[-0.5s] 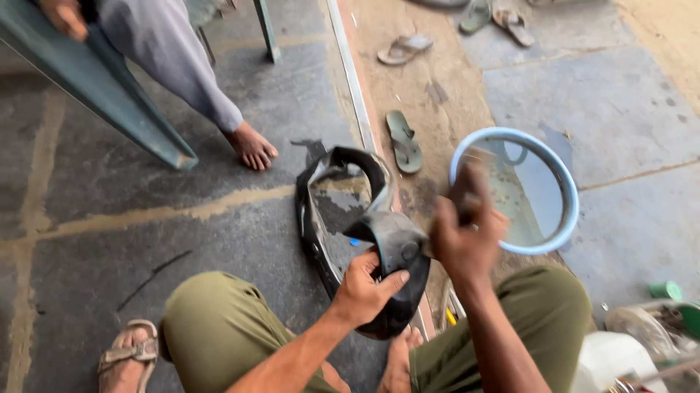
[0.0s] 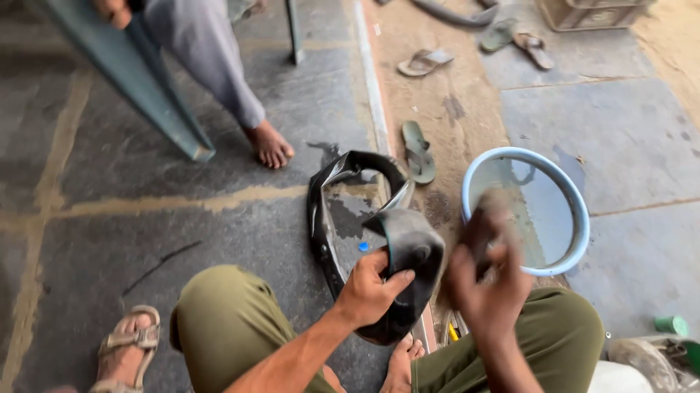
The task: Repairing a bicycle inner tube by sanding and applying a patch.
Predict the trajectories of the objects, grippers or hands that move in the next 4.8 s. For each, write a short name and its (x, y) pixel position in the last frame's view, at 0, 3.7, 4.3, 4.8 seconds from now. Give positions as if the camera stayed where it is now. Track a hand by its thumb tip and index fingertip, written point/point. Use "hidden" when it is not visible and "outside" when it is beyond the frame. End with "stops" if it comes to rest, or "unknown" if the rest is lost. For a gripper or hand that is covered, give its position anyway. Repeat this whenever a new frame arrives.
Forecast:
black rubber inner tube: (388, 235) (382, 208) (382, 218) (386, 219)
wooden sanding block: (477, 240) (433, 242) (433, 250) (423, 246)
brown sandpaper piece: (477, 236) (425, 254) (422, 260) (415, 256)
left hand: (410, 276)/(413, 265) (426, 242)/(421, 235) (422, 246)/(415, 239) (414, 245)/(409, 233)

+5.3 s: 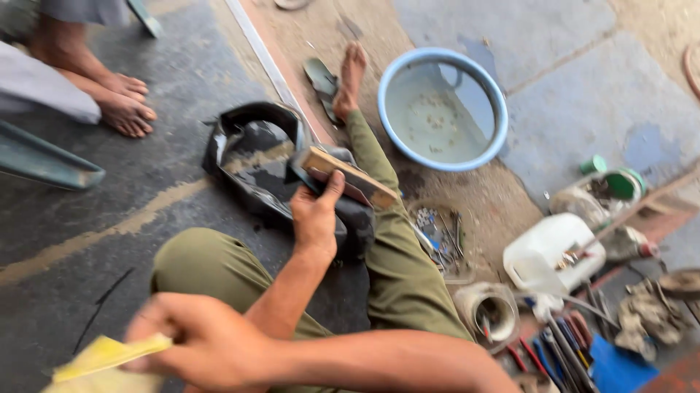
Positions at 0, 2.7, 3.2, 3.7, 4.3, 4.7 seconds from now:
black rubber inner tube: (295, 169) (279, 172) (289, 178) (281, 181) (268, 178) (245, 187)
wooden sanding block: (350, 177) (341, 175) (346, 178) (333, 178) (318, 180) (277, 174)
brown sandpaper piece: (346, 188) (336, 187) (342, 188) (328, 189) (314, 190) (288, 189)
left hand: (336, 175)/(334, 170) (326, 173)/(326, 170) (331, 173)/(331, 172) (316, 176)/(314, 170) (296, 173)/(296, 170) (276, 170)/(285, 167)

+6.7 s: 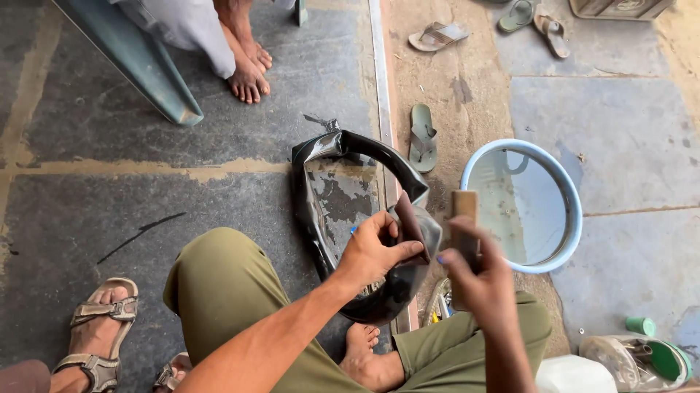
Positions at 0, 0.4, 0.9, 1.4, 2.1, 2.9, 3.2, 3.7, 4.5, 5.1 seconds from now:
black rubber inner tube: (366, 218) (379, 222) (373, 221) (372, 228) (369, 228) (386, 227) (385, 223) (384, 230) stops
wooden sanding block: (465, 231) (466, 232) (454, 280) (442, 259) (431, 269) (471, 236) (455, 231) (502, 223) (497, 222) (428, 267)
brown sandpaper piece: (410, 226) (426, 234) (419, 225) (421, 248) (410, 251) (469, 225) (453, 223) (504, 220) (498, 219) (428, 263)
left hand: (421, 250)/(394, 242) (415, 258)/(409, 243) (409, 260)/(408, 213) (418, 283)/(404, 248) (400, 279)/(421, 255) (421, 287)/(396, 238) (416, 283)/(417, 269) (417, 283)/(416, 274) (412, 273)/(414, 258) (409, 272)/(411, 265)
right hand: (444, 251)/(461, 218) (446, 245)/(446, 244) (454, 281)/(466, 246) (448, 257)/(456, 232) (436, 255)/(432, 230) (488, 231)/(464, 222) (473, 223)/(455, 213) (462, 228)/(486, 204) (460, 227)/(492, 201) (414, 263)/(423, 226)

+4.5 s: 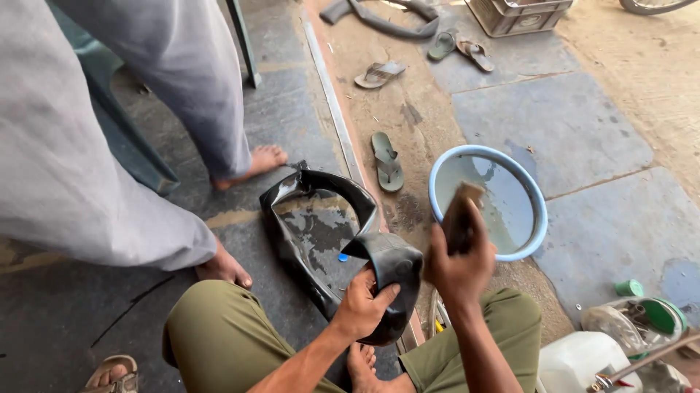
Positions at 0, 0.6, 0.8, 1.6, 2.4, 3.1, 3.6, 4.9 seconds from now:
wooden sanding block: (457, 224) (407, 275) (468, 230) (467, 236) (484, 249) (441, 239) (470, 260) (417, 304)
brown sandpaper piece: (457, 221) (406, 272) (469, 227) (469, 233) (485, 246) (443, 234) (474, 254) (416, 297)
left hand: (398, 286)/(398, 273) (396, 287)/(397, 280) (394, 287)/(397, 277) (397, 290)/(393, 279) (398, 287)/(398, 280) (404, 294)/(387, 296) (405, 296)/(395, 295) (404, 304)/(395, 299)
right hand: (427, 235)/(449, 207) (394, 275)/(396, 240) (431, 232)/(449, 207) (428, 244)/(451, 220) (457, 253)/(463, 254) (432, 239)/(449, 220) (460, 259)/(488, 242) (411, 289)/(424, 270)

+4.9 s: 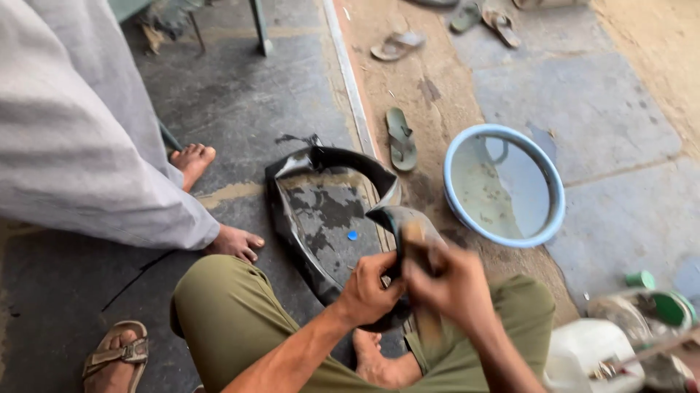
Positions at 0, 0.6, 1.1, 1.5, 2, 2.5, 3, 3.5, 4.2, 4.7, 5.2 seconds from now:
wooden sanding block: (421, 275) (475, 224) (423, 281) (432, 269) (449, 233) (443, 218) (504, 215) (427, 281) (490, 230) (426, 286) (431, 248)
brown sandpaper piece: (420, 269) (479, 216) (419, 274) (430, 262) (446, 229) (446, 213) (507, 212) (426, 272) (492, 226) (425, 278) (429, 243)
left hand: (407, 275)/(397, 270) (408, 278)/(400, 264) (407, 279)/(403, 266) (407, 276)/(406, 265) (409, 272)/(401, 255) (410, 278)/(402, 277) (413, 273)/(405, 273) (411, 273)/(410, 264) (414, 274)/(415, 257) (410, 280)/(410, 264) (408, 284)/(402, 263)
right hand: (415, 261)/(429, 241) (448, 217)/(471, 191) (424, 254)/(447, 255) (422, 263)/(431, 240) (459, 205)/(435, 197) (431, 215)/(444, 196) (465, 211)/(486, 203) (429, 255)/(443, 243) (462, 235)/(487, 217) (428, 265)/(439, 253) (419, 248)/(426, 225)

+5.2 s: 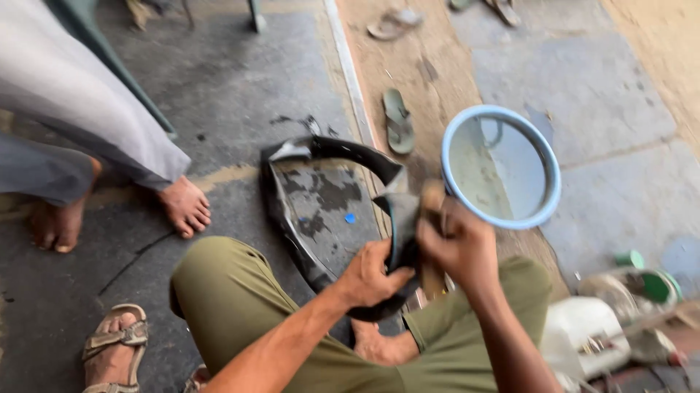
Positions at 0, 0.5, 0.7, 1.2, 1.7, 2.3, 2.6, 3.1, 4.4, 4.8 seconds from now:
black rubber inner tube: (381, 213) (377, 218) (380, 214) (371, 219) (377, 214) (380, 213) (381, 217) (379, 214) (370, 225) (370, 217)
wooden sanding block: (433, 240) (482, 204) (431, 263) (445, 202) (476, 208) (418, 272) (423, 276) (424, 230) (477, 212) (480, 218)
brown sandpaper piece: (432, 235) (485, 199) (429, 256) (448, 195) (479, 202) (415, 264) (421, 267) (424, 225) (481, 205) (483, 212)
left hand: (408, 276)/(403, 255) (410, 271)/(411, 252) (409, 275)/(405, 255) (408, 274)/(406, 255) (407, 275)/(407, 253) (402, 277)/(398, 253) (407, 277)/(407, 256) (406, 277)/(404, 256) (403, 260)/(398, 253) (403, 261)/(407, 250)
right hand: (422, 240)/(429, 217) (454, 204)/(474, 184) (427, 240)/(444, 235) (434, 205)/(447, 184) (452, 206)/(473, 183) (417, 236)/(428, 220) (424, 241)/(433, 211) (422, 226)/(440, 219) (448, 205)/(466, 183) (460, 213)/(486, 191)

